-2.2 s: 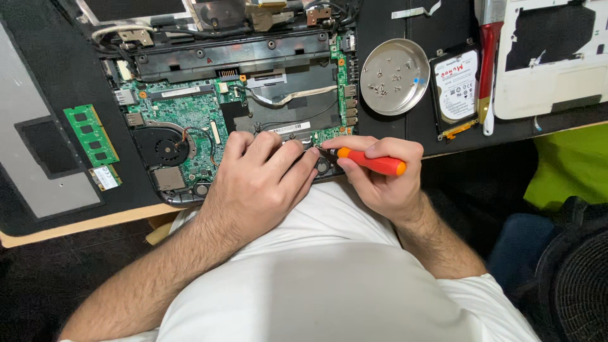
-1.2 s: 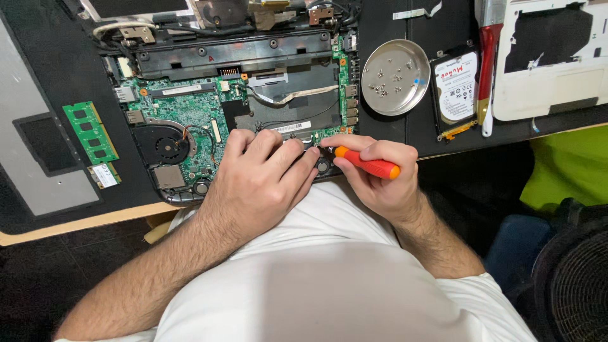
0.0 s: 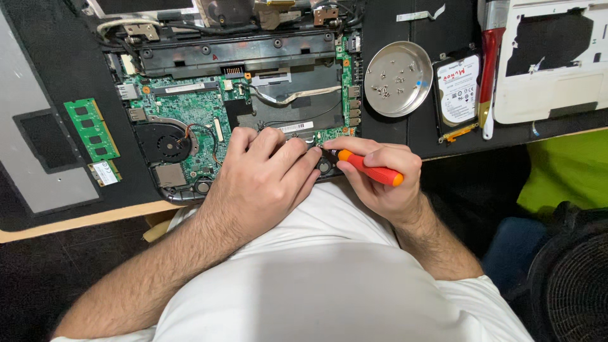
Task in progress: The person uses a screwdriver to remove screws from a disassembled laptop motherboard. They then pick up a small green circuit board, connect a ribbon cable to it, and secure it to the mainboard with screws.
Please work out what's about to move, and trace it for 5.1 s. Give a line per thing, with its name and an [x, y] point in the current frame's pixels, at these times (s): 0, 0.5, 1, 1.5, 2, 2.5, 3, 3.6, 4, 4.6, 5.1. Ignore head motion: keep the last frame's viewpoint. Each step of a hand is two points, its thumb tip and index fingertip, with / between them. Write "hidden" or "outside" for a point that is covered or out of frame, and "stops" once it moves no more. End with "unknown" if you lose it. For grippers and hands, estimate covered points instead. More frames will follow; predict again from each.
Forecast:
red and orange screwdriver: [364, 165] [361, 164] [357, 160] [334, 156] [339, 157] [342, 162] [346, 157] [345, 156] [333, 156] [359, 171] [380, 184]
right hand: [339, 163]/[370, 170] [337, 165]/[368, 166] [334, 164]/[355, 152] [336, 157]/[367, 169] [326, 163]/[382, 174] [346, 172]/[377, 171] [336, 172]/[395, 175] [338, 172]/[387, 176] [353, 156]/[369, 174] [354, 158]/[361, 172] [357, 186]/[373, 173]

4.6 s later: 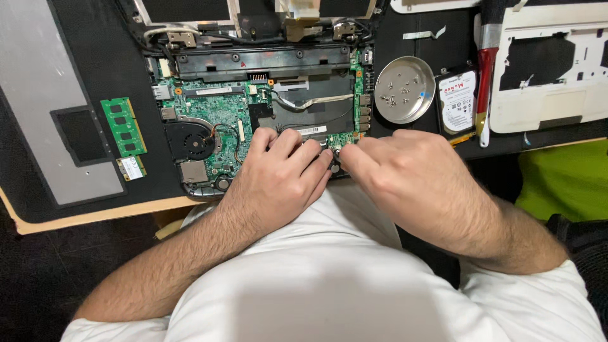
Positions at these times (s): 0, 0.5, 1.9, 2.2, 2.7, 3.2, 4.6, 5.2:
red and orange screwdriver: [369, 169] [389, 181] [460, 71] [421, 57] [408, 62] [435, 59] [435, 61] [401, 48]
left hand: [331, 165]/[326, 153] [335, 166]/[332, 156] [347, 160]/[356, 89] [354, 159]/[355, 86] [351, 146]/[353, 91] [366, 76]/[364, 63] [363, 96]/[342, 69] [347, 115]/[349, 74]
right hand: [363, 157]/[371, 170] [367, 183]/[382, 171] [459, 63]/[473, 59] [401, 51]/[431, 47] [388, 63]/[426, 56] [433, 57]/[477, 49] [409, 69]/[461, 49] [379, 54]/[417, 35]

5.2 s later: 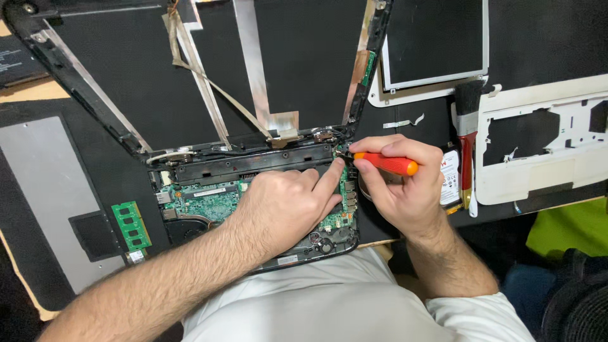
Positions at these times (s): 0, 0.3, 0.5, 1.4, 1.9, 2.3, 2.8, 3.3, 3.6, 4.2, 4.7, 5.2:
red and orange screwdriver: [378, 161] [375, 162] [376, 161] [375, 161] [376, 163] [374, 160] [372, 156] [359, 154] [352, 153] [352, 153] [358, 155] [360, 155]
right hand: [359, 162]/[390, 154] [357, 162]/[387, 154] [357, 161]/[387, 155] [355, 160]/[386, 155] [357, 161]/[386, 155] [355, 159]/[385, 154] [361, 160]/[376, 143] [363, 152]/[377, 170] [366, 156]/[398, 158] [352, 158]/[397, 159] [360, 169]/[391, 152] [361, 159]/[394, 150]

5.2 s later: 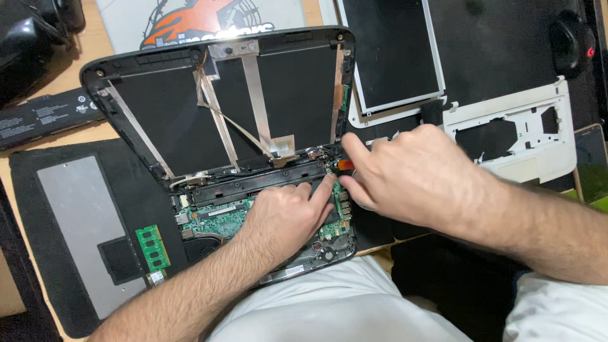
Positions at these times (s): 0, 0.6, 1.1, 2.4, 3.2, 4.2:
right hand: [347, 168]/[373, 158] [345, 173]/[369, 163] [359, 167]/[363, 165] [369, 165]/[364, 169] [360, 165]/[362, 173] [363, 166]/[364, 169]

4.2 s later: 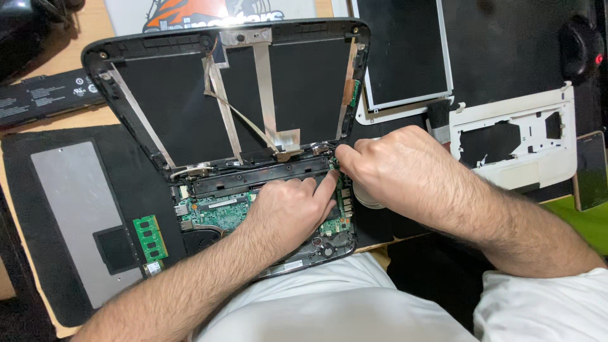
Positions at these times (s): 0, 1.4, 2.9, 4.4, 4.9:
red and orange screwdriver: hidden [391, 242] [341, 272] [351, 265] [364, 252]
left hand: [331, 202]/[330, 174] [276, 262]/[278, 250] [312, 230]/[307, 231] [316, 230]/[314, 232] [317, 226]/[313, 230]
right hand: [368, 165]/[369, 168] [396, 248]/[380, 236] [329, 266]/[330, 264] [338, 269]/[337, 261] [347, 249]/[357, 245]

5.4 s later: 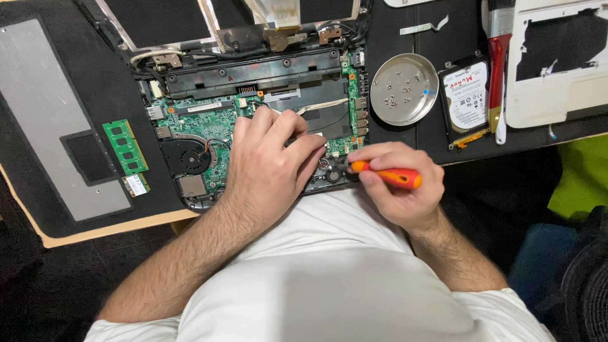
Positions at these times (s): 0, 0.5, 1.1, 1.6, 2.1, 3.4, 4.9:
red and orange screwdriver: [382, 174] [373, 167] stops
right hand: [360, 169]/[372, 167] [352, 162]/[367, 160] [351, 155]/[364, 154] [354, 157]/[369, 156] stops

